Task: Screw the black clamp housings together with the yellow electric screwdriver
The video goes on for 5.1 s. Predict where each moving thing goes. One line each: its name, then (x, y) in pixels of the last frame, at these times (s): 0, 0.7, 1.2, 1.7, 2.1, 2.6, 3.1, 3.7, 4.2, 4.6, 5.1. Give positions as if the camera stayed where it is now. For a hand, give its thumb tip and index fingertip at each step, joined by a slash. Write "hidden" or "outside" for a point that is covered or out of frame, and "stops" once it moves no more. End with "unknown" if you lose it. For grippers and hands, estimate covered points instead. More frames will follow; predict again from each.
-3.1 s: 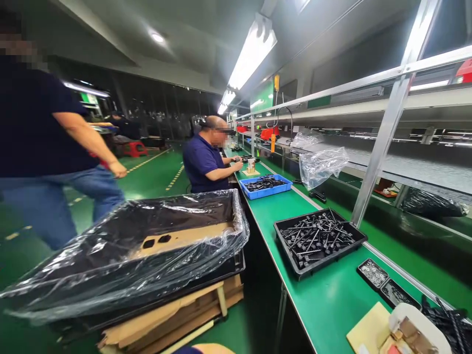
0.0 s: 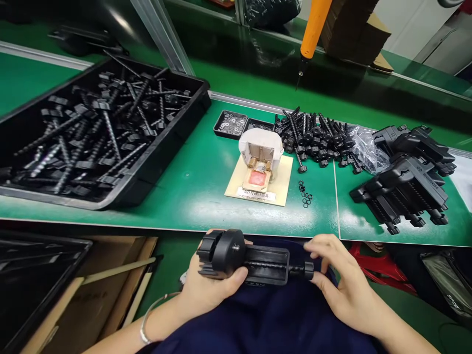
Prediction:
black clamp housing with threaded knob: (247, 261) (250, 260) (249, 259) (248, 259) (250, 260) (249, 258) (248, 258) (249, 270) (248, 269) (234, 266) (171, 206)
right hand: (312, 279)/(302, 250) (304, 274)/(303, 262) (301, 272)/(300, 255) (299, 273)/(299, 254) (300, 273)/(297, 252) (298, 270)/(296, 247) (293, 270)/(291, 259) (293, 283)/(292, 281) (291, 266)/(288, 267) (285, 257)/(276, 258) (210, 247)/(188, 203)

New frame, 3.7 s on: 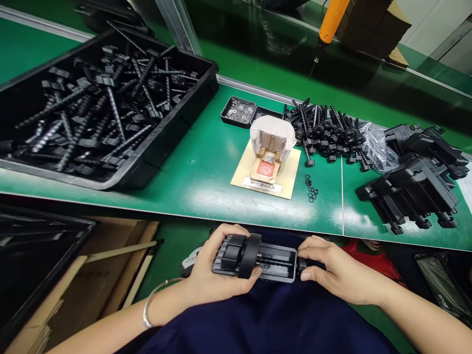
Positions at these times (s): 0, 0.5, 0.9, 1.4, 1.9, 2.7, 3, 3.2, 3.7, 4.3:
black clamp housing with threaded knob: (255, 260) (254, 258) (240, 255) (186, 190) (296, 132) (288, 166) (293, 164) (291, 158) (292, 162) (295, 161)
right hand: (298, 276)/(297, 273) (296, 259)/(293, 260) (291, 250)/(283, 250) (225, 234)/(208, 186) (260, 136)/(323, 67) (291, 164)/(287, 115) (308, 129)/(301, 116) (261, 112)/(261, 115) (227, 101)/(238, 110) (292, 60)/(299, 90)

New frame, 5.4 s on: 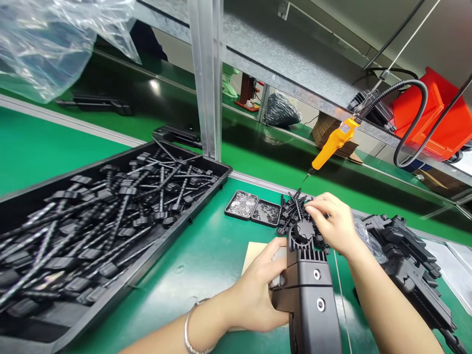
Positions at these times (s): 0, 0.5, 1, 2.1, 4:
left hand: (297, 305)/(312, 278) (299, 313)/(310, 279) (296, 305)/(312, 268) (297, 301)/(310, 275) (296, 298)/(313, 274)
right hand: (308, 208)/(302, 212) (259, 216)/(262, 216) (258, 216)/(262, 213) (329, 281)/(323, 287) unknown

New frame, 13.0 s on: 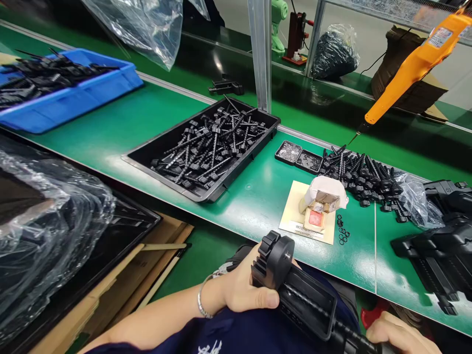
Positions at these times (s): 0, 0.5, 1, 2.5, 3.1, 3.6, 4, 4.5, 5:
black clamp housing with threaded knob: (295, 288) (293, 291) hidden (286, 274) (289, 271) (291, 267) (289, 267) (290, 270) (290, 271)
left hand: (279, 306)/(292, 274) (283, 317)/(286, 266) unknown

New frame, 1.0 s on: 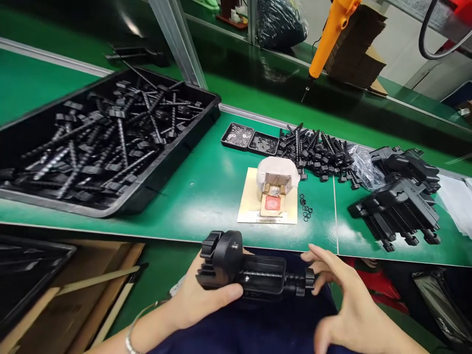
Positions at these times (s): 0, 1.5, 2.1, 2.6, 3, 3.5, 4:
right hand: (306, 321)/(301, 266) (294, 304)/(295, 271) (299, 281)/(296, 274) (296, 278)/(294, 258) (297, 275)/(293, 268) (300, 270)/(291, 265) (288, 277)/(287, 263)

